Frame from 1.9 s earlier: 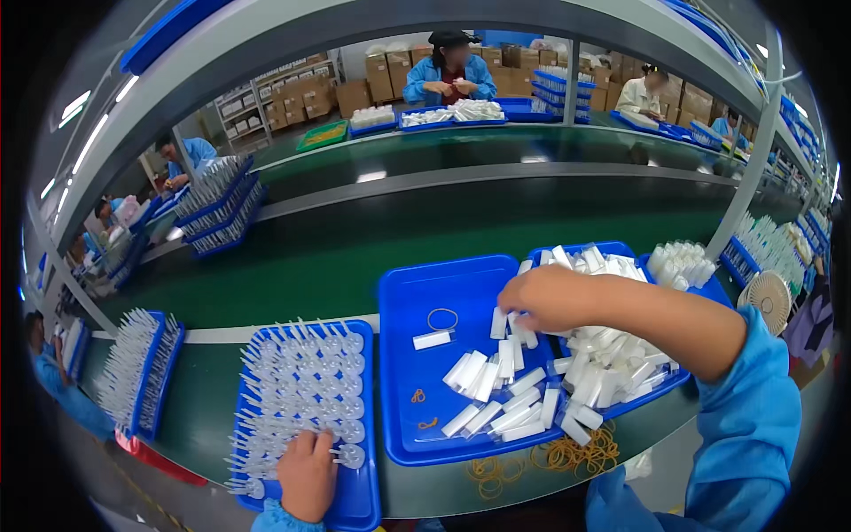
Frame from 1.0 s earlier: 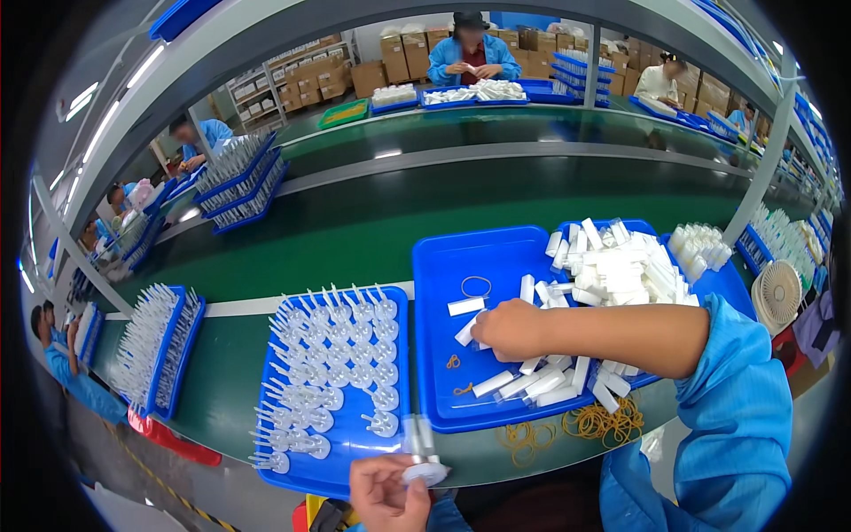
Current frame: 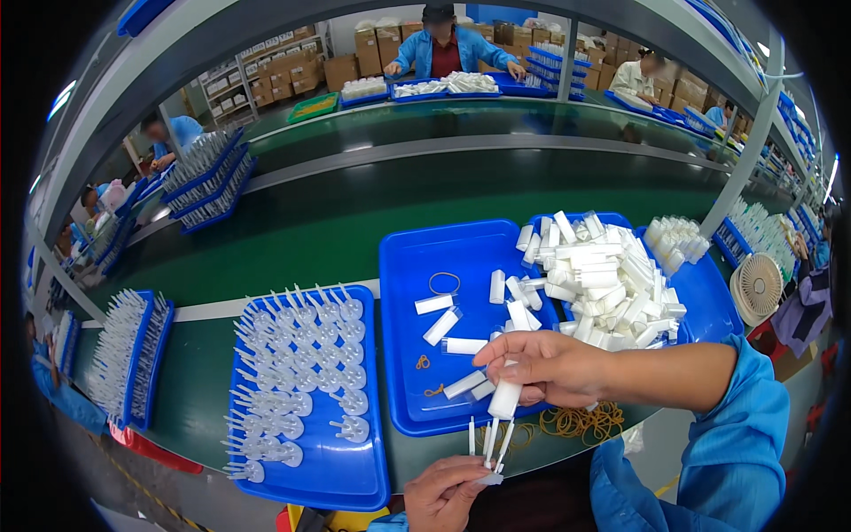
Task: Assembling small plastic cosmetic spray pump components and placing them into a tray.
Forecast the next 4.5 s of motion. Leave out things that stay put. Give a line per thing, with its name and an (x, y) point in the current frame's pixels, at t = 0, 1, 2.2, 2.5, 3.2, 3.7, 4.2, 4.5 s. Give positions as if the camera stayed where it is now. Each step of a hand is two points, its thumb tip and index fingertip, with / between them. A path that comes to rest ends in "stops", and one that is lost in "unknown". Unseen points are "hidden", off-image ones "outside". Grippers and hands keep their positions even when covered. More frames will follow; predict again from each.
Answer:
clear round base with prongs: (488, 471) (477, 489) (464, 465) (476, 487) (448, 469) (458, 458) stops
white wedge-shaped plastic tube: (507, 394) (482, 464) (485, 439) (495, 460) (461, 439) (470, 428) (477, 429) (480, 431)
white wedge-shaped plastic tube: (465, 346) (465, 346) (459, 396) (465, 458) (446, 441) (451, 428) (460, 425) (461, 429)
white wedge-shaped plastic tube: (441, 326) (441, 326) (441, 326) (441, 326) (433, 337) (457, 380) (465, 381) (468, 391)
left hand: (482, 478)/(483, 469) (479, 492)/(466, 481) (471, 470)/(470, 468) (477, 479)/(467, 477) (447, 474)/(438, 465) (460, 461)/(459, 458) (466, 460)/(462, 457) (468, 464)/(468, 462)
right hand: (499, 370)/(479, 365) (475, 447)/(471, 437) (459, 374)/(461, 377) (471, 445)/(471, 444) (442, 342)/(431, 334) (448, 364)/(435, 361) (456, 372)/(444, 370) (469, 400)/(466, 391)

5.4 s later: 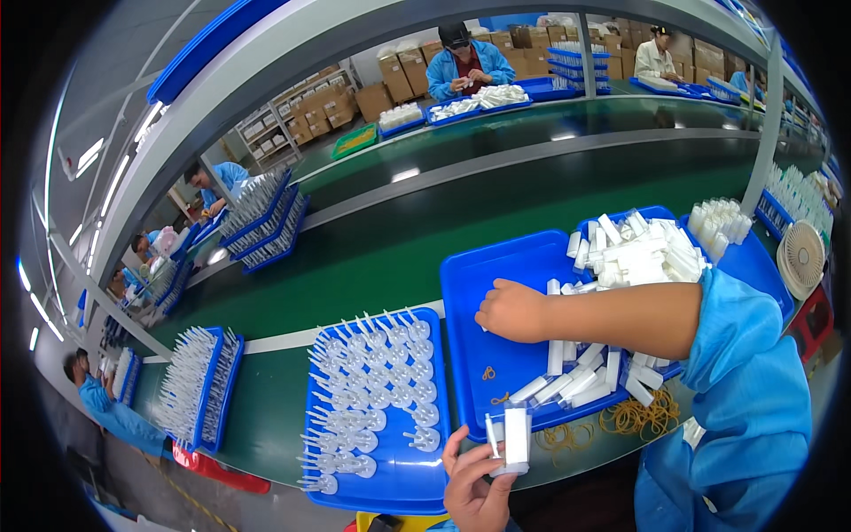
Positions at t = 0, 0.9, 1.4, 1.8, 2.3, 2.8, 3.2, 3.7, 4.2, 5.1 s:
clear round base with prongs: (508, 467) (526, 470) (532, 470) (548, 491) (580, 525) outside (511, 523) (510, 482) (511, 456) (512, 476)
white wedge-shaped plastic tube: (527, 436) (537, 435) (546, 435) (566, 455) (595, 507) outside (519, 524) (518, 480) (517, 450) (517, 467)
white wedge-shaped plastic tube: (517, 432) (530, 430) (539, 431) (557, 452) (585, 505) (552, 528) (516, 511) (511, 469) (509, 441) (506, 459)
white wedge-shaped plastic tube: (513, 438) (524, 433) (534, 433) (539, 454) (573, 498) (550, 525) (505, 510) (498, 474) (499, 444) (496, 468)
white wedge-shaped plastic tube: (484, 323) (508, 393) (520, 398) (548, 421) (583, 504) outside (509, 524) (506, 485) (506, 455) (507, 478)
yellow rubber band: hidden hidden hidden hidden hidden hidden hidden (561, 439) (550, 440) (570, 494)
left hand: (510, 470)/(498, 463) (531, 471)/(523, 467) (538, 472)/(532, 467) (555, 492)/(551, 485) (581, 523)/(569, 518) outside/(580, 517) (547, 530)/(531, 514) (540, 464)/(525, 458) (548, 444)/(529, 438) (549, 479)/(472, 420)
right hand: (494, 330)/(491, 317) (489, 373)/(478, 381) (499, 379)/(494, 387) (529, 411)/(537, 403) (575, 498)/(577, 488) outside (547, 456)/(551, 447) (566, 440)/(567, 432) (557, 448)/(557, 426) (643, 483)/(605, 457)

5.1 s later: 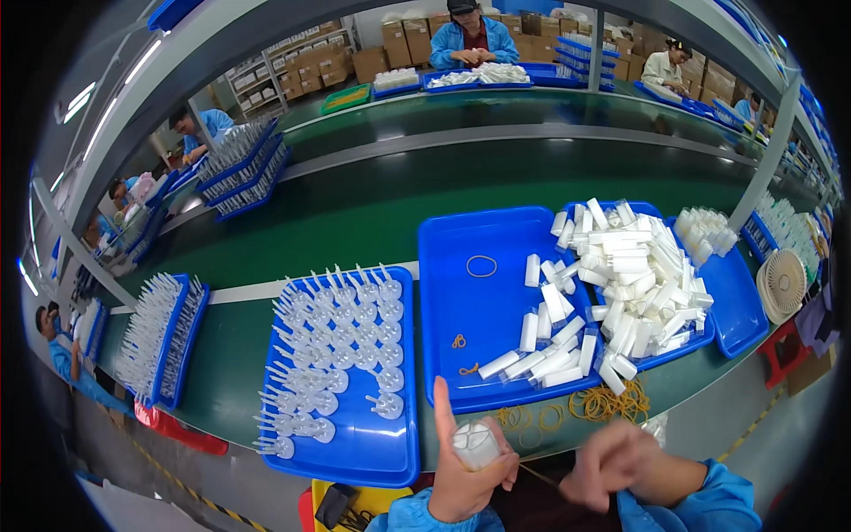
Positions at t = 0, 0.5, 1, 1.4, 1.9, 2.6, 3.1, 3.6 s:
clear round base with prongs: (476, 451) (536, 468) (743, 243) (713, 244) hidden hidden hidden hidden
white wedge-shaped plastic tube: (481, 442) (539, 466) (747, 241) hidden hidden hidden hidden hidden
white wedge-shaped plastic tube: (471, 432) (536, 462) (745, 237) hidden hidden hidden hidden hidden
white wedge-shaped plastic tube: (461, 440) (528, 465) (741, 239) hidden hidden hidden hidden hidden
white wedge-shaped plastic tube: (472, 452) (531, 471) (744, 244) hidden hidden hidden hidden hidden
yellow rubber band: (537, 475) (538, 470) (744, 242) hidden hidden hidden hidden hidden
clear round base with prongs: hidden hidden hidden hidden (365, 409) (503, 449) (522, 449) (530, 475)
white wedge-shaped plastic tube: (532, 270) (532, 270) (532, 270) (532, 270) (530, 271) (537, 356) (550, 372) (565, 422)
left hand: (515, 458)/(437, 387) (547, 477)/(511, 423) (401, 442)/(397, 423) (379, 419)/(354, 398) (371, 422)/(365, 399) (497, 458)/(497, 448) (514, 454)/(516, 447) (527, 482)/(530, 478)
right hand: (615, 470)/(578, 438) (538, 484)/(530, 457) (742, 240)/(752, 228) (712, 235)/(714, 238) (554, 265)/(541, 263) (529, 351)/(515, 343) (542, 371)/(532, 360) (558, 422)/(561, 413)

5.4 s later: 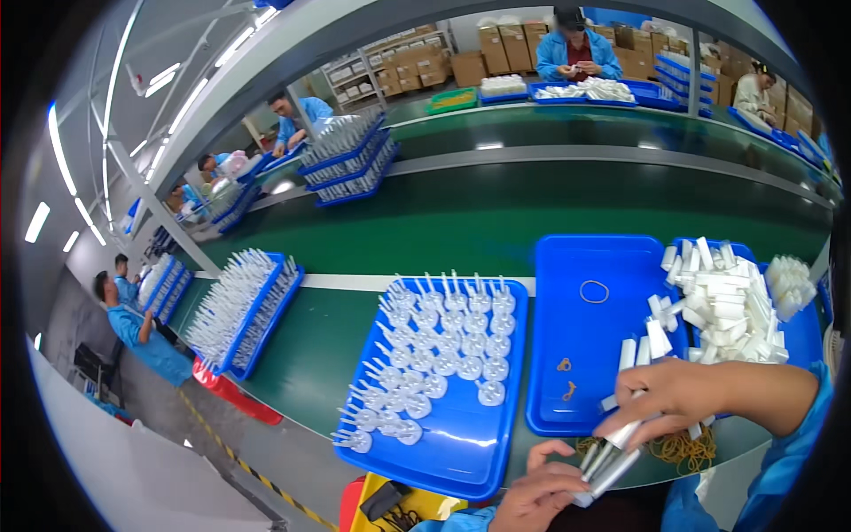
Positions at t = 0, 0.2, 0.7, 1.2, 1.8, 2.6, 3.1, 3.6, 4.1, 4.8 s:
clear round base with prongs: (584, 493) (589, 509) outside (558, 490) (569, 480) (603, 501) (599, 518) (576, 492) (597, 503) (593, 500)
white wedge-shaped plastic tube: (614, 472) (620, 491) (614, 526) (588, 467) (591, 452) (627, 478) (617, 497) (595, 465) (622, 475) (619, 474)
white wedge-shaped plastic tube: (625, 426) (630, 458) (611, 512) (579, 458) (582, 446) (610, 470) (603, 484) (593, 459) (618, 465) (618, 464)
white wedge-shaped plastic tube: (628, 355) (628, 355) (628, 355) (623, 366) (596, 385) (634, 438) (612, 484) (590, 464) (610, 467) (611, 459)
white wedge-shaped plastic tube: (611, 392) (611, 392) (611, 392) (611, 392) (611, 392) (611, 392) (611, 392) (594, 387) (621, 401) (624, 444)
left hand: (574, 496)/(580, 487) (587, 515)/(589, 514) outside/(591, 516) (559, 491)/(551, 481) (573, 484)/(575, 480) (591, 511)/(602, 512) (594, 515)/(588, 505) (580, 496)/(576, 488) (596, 510)/(598, 500) (598, 511)/(597, 501)
right hand: (631, 443)/(599, 433) (640, 470)/(617, 454) outside/(600, 524) (634, 366)/(618, 359) (585, 387)/(569, 370) (630, 443)/(627, 435) (618, 503)/(608, 480) (606, 386)/(598, 377) (590, 384)/(578, 373) (619, 427)/(619, 417)

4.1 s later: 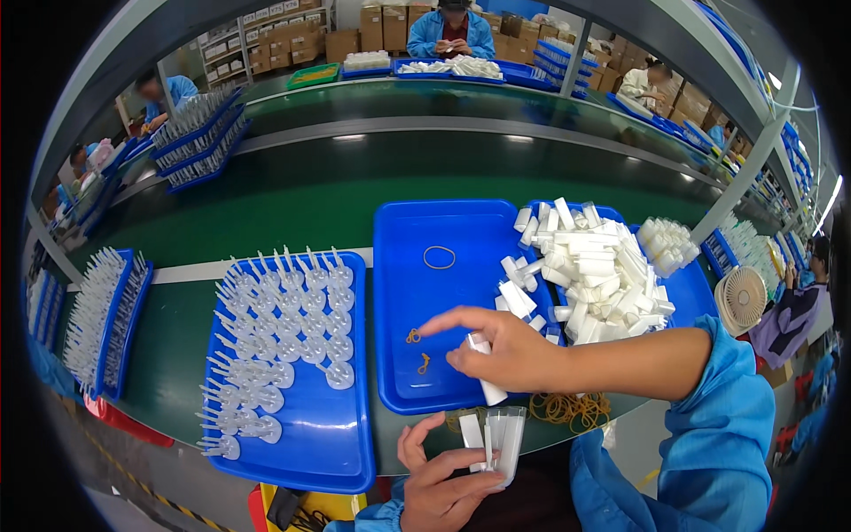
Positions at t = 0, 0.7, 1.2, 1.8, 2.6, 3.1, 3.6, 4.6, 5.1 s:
clear round base with prongs: (493, 479) (487, 476) (509, 509) (481, 528) (424, 473) (428, 476) (454, 459) (514, 448) (689, 255)
white wedge-shaped plastic tube: (512, 446) (509, 444) (535, 480) (487, 520) (430, 469) (429, 463) (468, 450) (553, 456) (693, 254)
white wedge-shaped plastic tube: (503, 438) (502, 436) (523, 476) (484, 515) (425, 457) (420, 457) (460, 439) (553, 448) (693, 250)
white wedge-shaped plastic tube: (493, 442) (491, 432) (514, 470) (485, 511) (418, 462) (420, 463) (451, 447) (569, 448) (688, 250)
white wedge-shaped plastic tube: (487, 370) (500, 417) (523, 481) (481, 525) (419, 476) (423, 473) (457, 459) (552, 460) (689, 255)
yellow rubber band: hidden hidden hidden hidden (483, 426) (499, 441) (450, 491) (538, 449) (689, 254)
left hand: (495, 485)/(494, 476) (498, 486)/(493, 477) (515, 504)/(520, 501) outside/(517, 505) (468, 464)/(449, 454) (456, 495)/(445, 469) (480, 456)/(400, 391) (494, 513)/(487, 446) (316, 409)/(318, 381)
right hand: (447, 355)/(431, 343) (491, 398)/(489, 387) (511, 458)/(514, 447) outside/(496, 530) (486, 431)/(492, 422) (531, 405)/(524, 425) outside/(491, 522) (549, 469)/(547, 443) (687, 256)/(699, 248)

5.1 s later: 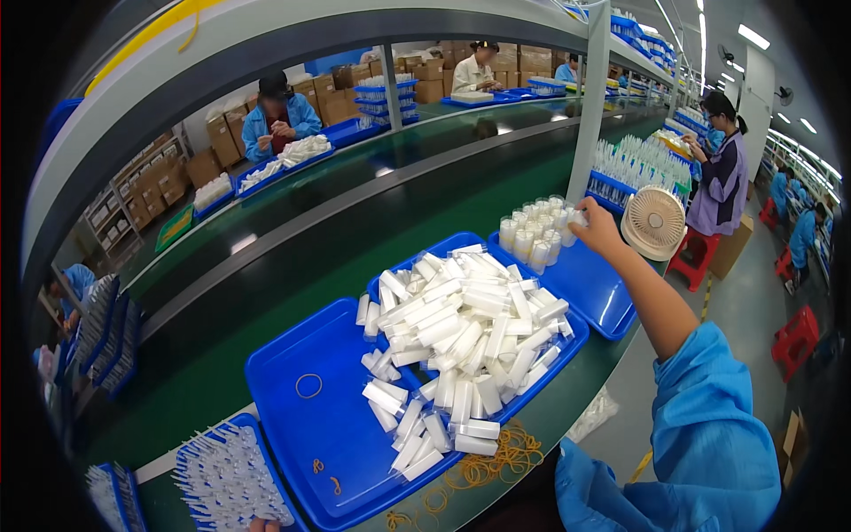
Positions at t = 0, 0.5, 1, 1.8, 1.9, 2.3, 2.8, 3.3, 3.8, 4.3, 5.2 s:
clear round base with prongs: hidden (286, 512) outside outside outside outside outside outside outside outside outside
white wedge-shaped plastic tube: hidden hidden (372, 398) (362, 455) (358, 466) (365, 489) (397, 496) outside (367, 530) (380, 523) outside
white wedge-shaped plastic tube: hidden hidden (372, 433) (372, 433) (372, 433) (372, 433) (372, 433) (372, 433) (360, 448) (372, 461) outside
left hand: outside/(276, 523) (296, 523)/(285, 508) outside outside outside outside outside outside outside outside outside
right hand: (569, 225)/(580, 208) (555, 219)/(564, 191) (397, 405)/(395, 393) (362, 464)/(351, 455) (358, 476)/(350, 464) (346, 476)/(341, 474) (387, 503)/(390, 492) outside/(405, 528) (345, 481)/(335, 463) (336, 482)/(337, 481) outside

